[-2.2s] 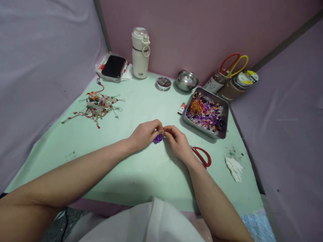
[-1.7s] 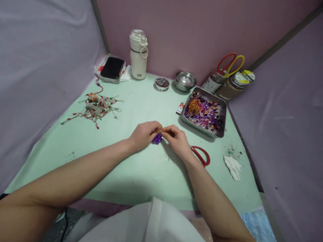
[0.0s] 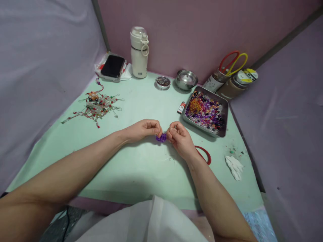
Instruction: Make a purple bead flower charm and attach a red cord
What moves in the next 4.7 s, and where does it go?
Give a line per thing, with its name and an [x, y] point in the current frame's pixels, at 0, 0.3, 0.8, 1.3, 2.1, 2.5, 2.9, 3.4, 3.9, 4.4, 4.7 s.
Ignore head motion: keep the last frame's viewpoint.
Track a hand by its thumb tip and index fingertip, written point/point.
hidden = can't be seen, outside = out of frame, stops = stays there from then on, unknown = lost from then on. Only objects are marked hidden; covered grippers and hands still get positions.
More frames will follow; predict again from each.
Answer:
purple bead flower: [161, 137] [162, 136] [166, 128] [157, 121] [151, 113] [150, 112] [154, 115] [153, 116] [151, 121] [152, 126] [152, 128]
red-handled scissors: [202, 154] [202, 154] [202, 154] [202, 154] [183, 141] [167, 130] [165, 129] [174, 130] [172, 138] [173, 138] [170, 140]
left hand: [163, 131]/[158, 135] [163, 129]/[159, 133] [166, 132]/[165, 120] [161, 125]/[157, 110] [152, 114]/[151, 106] [151, 113]/[151, 105] [154, 117]/[154, 108] [155, 114]/[154, 104] [155, 129]/[157, 104] [156, 134]/[159, 109] [156, 136]/[161, 112]
right hand: [169, 128]/[171, 130] [171, 127]/[173, 130] [179, 123]/[181, 125] [189, 126]/[189, 122] [182, 146]/[186, 143] [162, 134]/[171, 130] [162, 132]/[169, 131] [167, 136]/[177, 133] [167, 143]/[178, 142] [170, 143]/[176, 141] [167, 146]/[172, 141]

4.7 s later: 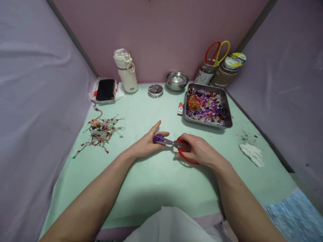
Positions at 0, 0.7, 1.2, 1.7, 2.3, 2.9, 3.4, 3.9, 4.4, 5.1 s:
purple bead flower: [158, 139] [159, 138] [157, 133] [153, 126] [167, 134] [168, 137] stops
red-handled scissors: [180, 146] [180, 147] [190, 134] [215, 149] [219, 151] stops
thin red cord: hidden hidden hidden hidden hidden hidden hidden outside outside [156, 148]
left hand: [165, 146]/[162, 120] [166, 144]/[164, 122] [163, 138]/[162, 122] [158, 127]/[159, 120] [170, 146]/[178, 137] [169, 146]/[174, 129] [168, 145]/[173, 129] [168, 145]/[173, 128] [155, 110]/[151, 100] [139, 108]/[143, 105]
right hand: [178, 152]/[181, 146] [176, 151]/[183, 148] [189, 140]/[194, 138] [220, 154]/[219, 149] [217, 108]/[215, 106] [192, 87]/[196, 94] [200, 82]/[199, 87] outside unknown

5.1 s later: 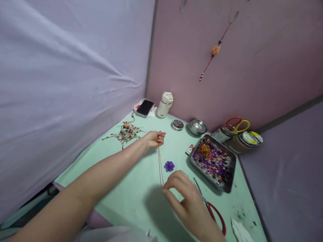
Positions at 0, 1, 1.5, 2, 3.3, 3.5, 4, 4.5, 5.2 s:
purple bead flower: [169, 166] [169, 166] [169, 166] [169, 166] [169, 166] [169, 166] [169, 166] [169, 169] [172, 155]
thin red cord: [160, 167] [145, 192] [147, 192] [147, 193] [175, 181] [174, 204] [176, 193] [182, 179] [183, 174]
left hand: [162, 132]/[166, 132] [176, 171]/[170, 175] [177, 171]/[177, 181] [177, 171]/[177, 181] [166, 168]/[163, 172] [167, 172]/[165, 176] [168, 167]/[167, 171] [168, 167]/[167, 163] [172, 158]/[175, 153]
right hand: [167, 188]/[168, 194] [174, 158]/[170, 160] [182, 158]/[178, 159] [184, 158]/[181, 159] [259, 223]/[219, 201] [201, 172]/[191, 172] [172, 168]/[171, 171] [189, 163]/[188, 166] [186, 162]/[184, 164]

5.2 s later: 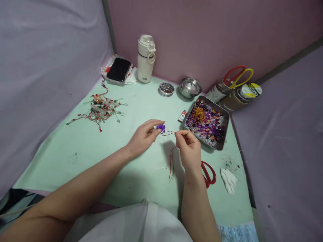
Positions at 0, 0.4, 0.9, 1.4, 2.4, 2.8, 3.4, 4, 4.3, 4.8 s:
thin red cord: [175, 147] [172, 147] [171, 148] [170, 155] [169, 156] [169, 156] [169, 157] [169, 161] [168, 167] [169, 167]
left hand: [160, 131]/[164, 124] [163, 135]/[165, 134] [159, 132]/[159, 134] [161, 136]/[160, 139] [159, 137]/[159, 140] [157, 139]/[159, 142] [156, 142]/[159, 144] [158, 136]/[157, 138] [159, 136]/[156, 137] [158, 137]/[159, 140]
right hand: [177, 133]/[176, 135] [172, 135]/[172, 137] [171, 138]/[171, 141] [164, 139]/[162, 137] [164, 140]/[165, 144] [165, 141]/[163, 144] [165, 138]/[164, 143] [165, 137]/[164, 134] [161, 139]/[160, 141] [163, 139]/[159, 139]

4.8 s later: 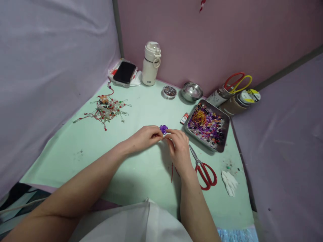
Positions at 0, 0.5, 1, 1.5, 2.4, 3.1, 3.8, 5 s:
thin red cord: [172, 166] [174, 158] [175, 158] [177, 166] [176, 161] [171, 159] [187, 141] [166, 136]
left hand: [162, 137]/[163, 141] [165, 137]/[166, 140] [167, 138]/[168, 140] [168, 142]/[171, 143] [167, 141]/[167, 142] [182, 133]/[179, 132] [170, 132]/[167, 134] [166, 128]/[164, 129]
right hand: [167, 139]/[163, 139] [168, 138]/[167, 142] [168, 138]/[166, 143] [167, 142]/[167, 145] [173, 140]/[172, 143] [176, 138]/[175, 139] [167, 140]/[162, 135] [132, 183]/[133, 186]

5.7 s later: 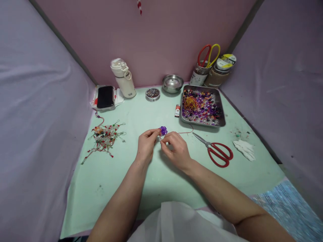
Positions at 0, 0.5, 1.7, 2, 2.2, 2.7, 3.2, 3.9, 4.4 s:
thin red cord: [179, 133] [184, 133] [170, 147] [177, 136] [181, 136] [182, 141] [177, 143] [169, 143] [169, 140]
left hand: [161, 130]/[161, 131] [163, 131]/[163, 131] [171, 138]/[172, 138] [174, 143]/[174, 143] [175, 146]/[175, 146] [175, 146]/[174, 146] [171, 136]/[170, 136] [166, 131]/[166, 131] [164, 130]/[163, 129]
right hand: [163, 142]/[163, 146] [164, 136]/[166, 140] [169, 131]/[169, 131] [194, 114]/[194, 117] [208, 110]/[206, 112] [194, 114]/[196, 117] [183, 126]/[181, 123] [169, 136]/[170, 139] [176, 133]/[176, 136]

